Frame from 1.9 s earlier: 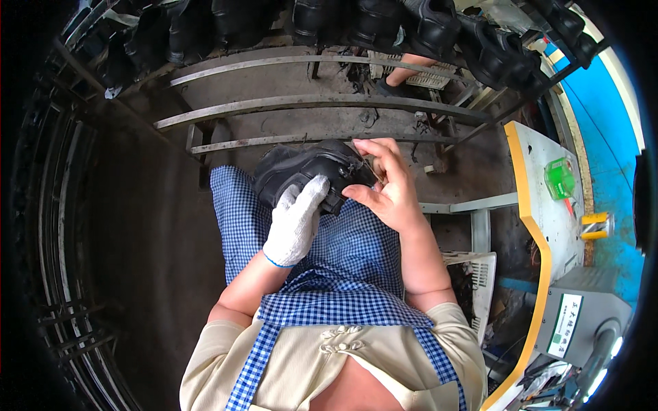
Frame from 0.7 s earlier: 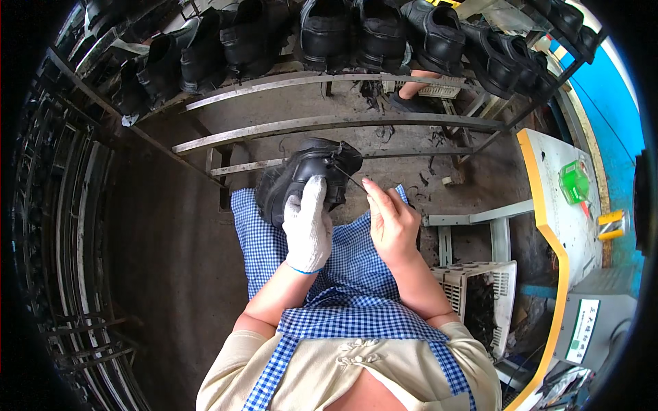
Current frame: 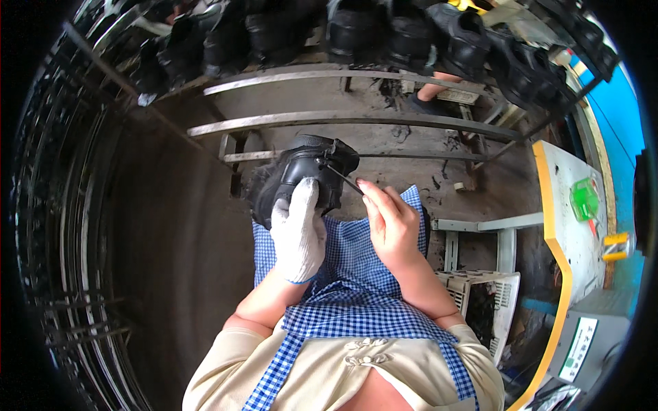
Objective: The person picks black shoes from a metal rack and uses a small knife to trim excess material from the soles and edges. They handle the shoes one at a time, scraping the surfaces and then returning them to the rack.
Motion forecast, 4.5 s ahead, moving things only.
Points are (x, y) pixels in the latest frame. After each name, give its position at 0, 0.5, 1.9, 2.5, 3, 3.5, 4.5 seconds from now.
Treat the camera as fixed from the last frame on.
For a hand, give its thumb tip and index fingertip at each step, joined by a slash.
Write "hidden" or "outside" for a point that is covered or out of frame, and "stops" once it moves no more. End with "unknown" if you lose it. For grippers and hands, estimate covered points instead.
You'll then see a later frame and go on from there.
black shoe: (302, 175) (261, 239) (268, 238) (267, 240) (268, 239) (299, 224) (318, 188)
small trimming knife: (349, 181) (308, 207) (306, 201) (305, 201) (303, 201) (339, 192) (364, 214)
left hand: (304, 186)/(310, 176) (282, 204)/(287, 199) (286, 208)/(290, 210) (286, 209)/(288, 211) (282, 208)/(286, 211) (284, 214)/(301, 202) (349, 212)/(353, 199)
right hand: (364, 198)/(361, 180) (323, 224)/(316, 208) (321, 215)/(317, 203) (318, 214)/(316, 203) (315, 214)/(313, 204) (331, 216)/(333, 200) (387, 204)/(366, 189)

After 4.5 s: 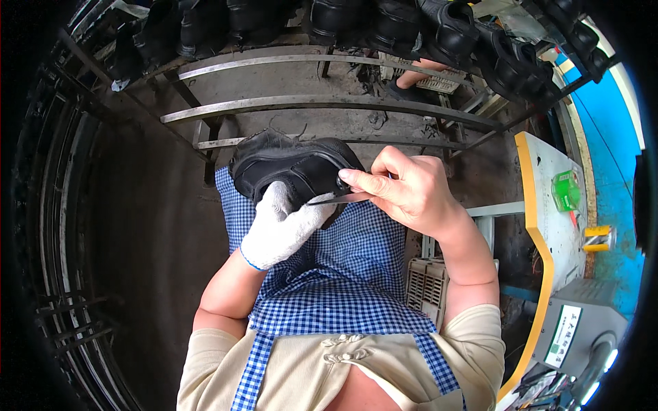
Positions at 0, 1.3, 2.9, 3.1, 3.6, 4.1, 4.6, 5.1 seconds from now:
black shoe: (293, 173) (307, 177) (277, 187) (277, 188) (283, 189) (308, 185) (297, 190) (328, 193)
small trimming knife: (341, 199) (378, 174) (376, 164) (378, 164) (363, 158) (367, 169) (361, 171) (522, 204)
left hand: (326, 198)/(330, 184) (333, 184)/(340, 185) (343, 206)/(344, 182) (344, 204)/(345, 183) (335, 195)/(336, 185) (332, 183)/(339, 176) (331, 198)/(333, 190) (328, 173)/(335, 163)
right hand: (366, 189)/(344, 173) (346, 184)/(359, 167) (349, 170)/(357, 161) (350, 167)/(355, 158) (339, 164)/(346, 161) (340, 170)/(351, 161) (339, 172)/(348, 168) (386, 162)/(389, 154)

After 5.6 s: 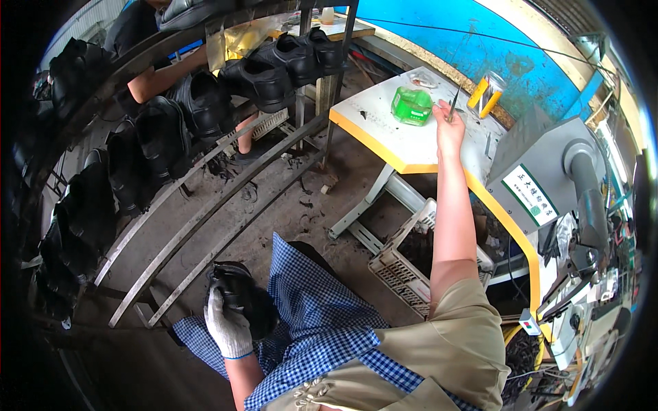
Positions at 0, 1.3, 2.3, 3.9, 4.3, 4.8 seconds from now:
black shoe: (245, 298) (214, 359) (233, 347) (218, 356) stops
small trimming knife: (453, 106) (221, 246) (402, 168) (227, 329) (223, 327) (220, 326)
long flat metal strip: hidden (217, 295) (330, 160) hidden hidden hidden
left hand: (213, 292)/(221, 278) (190, 360)/(193, 350) (207, 341)/(205, 326) (216, 346)/(216, 337) stops
right hand: (434, 107)/(437, 104) (234, 262)/(223, 274) (369, 176)/(360, 165) (251, 324)/(228, 322) (246, 324)/(226, 320) (238, 324)/(223, 319)

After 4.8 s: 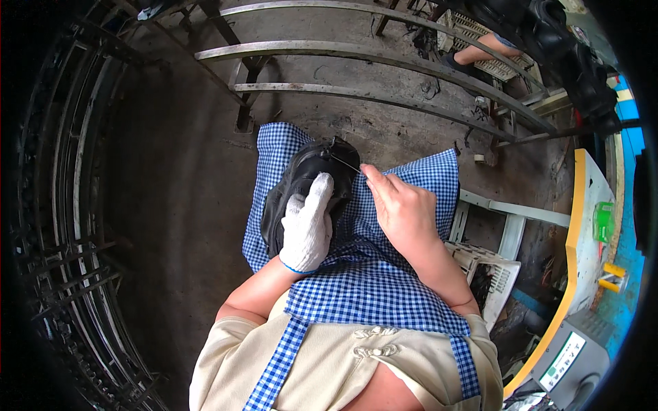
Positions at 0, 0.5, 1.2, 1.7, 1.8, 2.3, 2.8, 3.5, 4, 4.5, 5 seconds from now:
small trimming knife: (351, 166) (347, 164) (344, 163) (341, 163) (341, 162) (345, 175) (345, 168) (342, 161) (337, 161) (349, 167) (344, 174)
right hand: (371, 185)/(366, 165) (365, 184)/(363, 165) (360, 183)/(359, 164) (356, 183)/(356, 165) (355, 182)/(355, 164) (367, 196)/(359, 173) (373, 188)/(360, 166) (357, 179)/(356, 162) (351, 181)/(349, 163) (369, 184)/(366, 167) (377, 194)/(357, 171)

